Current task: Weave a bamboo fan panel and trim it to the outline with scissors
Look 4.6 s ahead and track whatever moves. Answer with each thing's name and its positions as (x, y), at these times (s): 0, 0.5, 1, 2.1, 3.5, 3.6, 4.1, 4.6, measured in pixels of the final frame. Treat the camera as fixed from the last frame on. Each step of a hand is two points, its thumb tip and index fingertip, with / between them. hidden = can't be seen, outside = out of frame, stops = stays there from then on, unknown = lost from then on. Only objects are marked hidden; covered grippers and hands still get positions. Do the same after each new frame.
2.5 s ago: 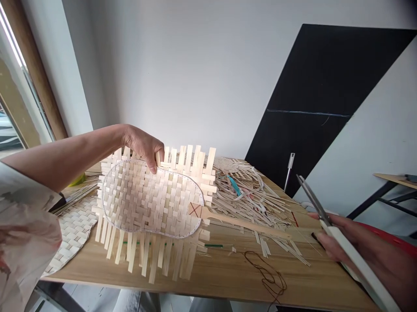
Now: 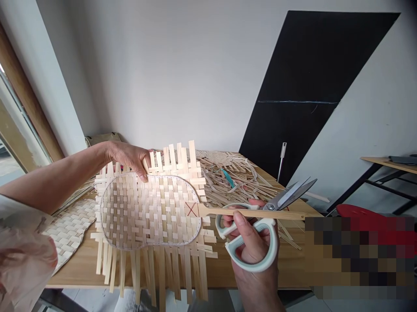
woven bamboo fan with handle: (154, 211) (152, 213) (151, 215) (149, 215) (148, 214) (148, 215) stops
scissors with white and mint handles: (262, 222) (253, 226) (229, 245) (223, 243) (227, 241) (225, 242) (221, 240) (216, 237)
right hand: (236, 211)/(249, 203) (234, 219)/(238, 211) (217, 244)/(209, 225) (212, 244)/(205, 231) (216, 241)/(209, 226) (214, 243)/(206, 228) (209, 240)/(201, 229) (207, 237)/(201, 232)

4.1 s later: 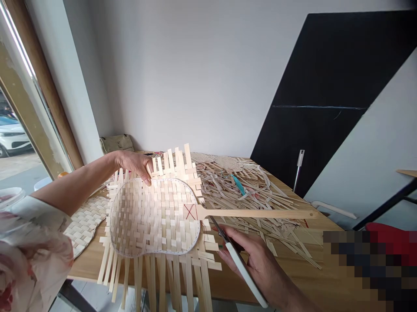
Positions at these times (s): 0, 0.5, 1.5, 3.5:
scissors with white and mint handles: (231, 249) (225, 245) (225, 245) (220, 247)
right hand: (218, 247)/(210, 235) (216, 244)/(209, 238) (215, 244)/(209, 239) (210, 247)/(208, 244)

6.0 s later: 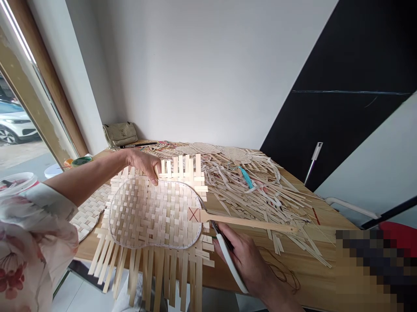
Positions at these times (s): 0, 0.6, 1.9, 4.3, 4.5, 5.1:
scissors with white and mint handles: (222, 242) (222, 242) (220, 240) (222, 244) (223, 243) (254, 251)
right hand: (213, 240)/(209, 238) (213, 240)/(210, 238) (209, 236)/(207, 236) (211, 238)/(209, 239) (213, 243)/(209, 232) (240, 240)/(235, 233)

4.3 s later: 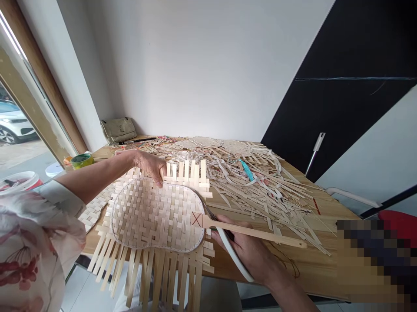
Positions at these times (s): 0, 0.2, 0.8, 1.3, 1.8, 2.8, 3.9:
scissors with white and mint handles: (223, 236) (224, 235) (255, 242) (288, 245) (280, 240) (273, 239) (274, 230)
right hand: (212, 231)/(210, 232) (214, 236)/(210, 224) (241, 232)/(236, 225) (266, 232)/(272, 215) (264, 230)/(265, 217) (252, 229)/(263, 219) (252, 221)/(263, 213)

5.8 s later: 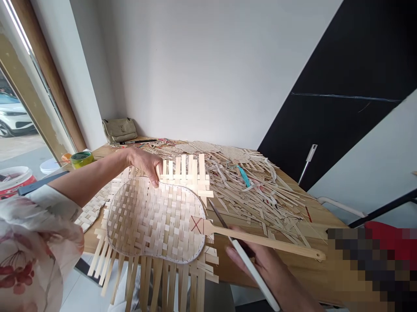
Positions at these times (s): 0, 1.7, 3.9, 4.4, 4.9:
scissors with white and mint handles: hidden (226, 239) hidden hidden (240, 231)
left hand: (156, 188)/(159, 188) (159, 190)/(160, 190) (166, 198)/(165, 197) (161, 192)/(162, 191) (181, 173)/(181, 172)

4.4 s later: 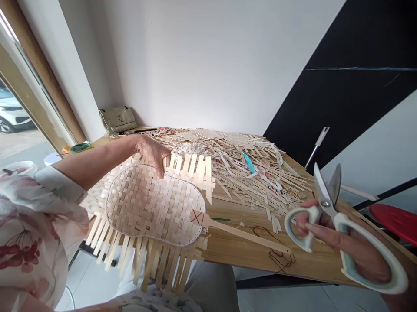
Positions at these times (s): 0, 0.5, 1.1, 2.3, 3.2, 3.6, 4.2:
woven bamboo fan with handle: (157, 206) (163, 204) (165, 183) (176, 135) (175, 126) (178, 134) (178, 133)
scissors with white and mint handles: hidden (244, 217) (233, 200) (237, 180) (231, 182) (231, 185) (228, 190)
left hand: (161, 180)/(162, 179) (181, 160)/(181, 159) (174, 146)/(184, 145) (160, 189)/(163, 173) (166, 172)/(162, 165) (167, 173)/(167, 169) (166, 180)/(165, 174)

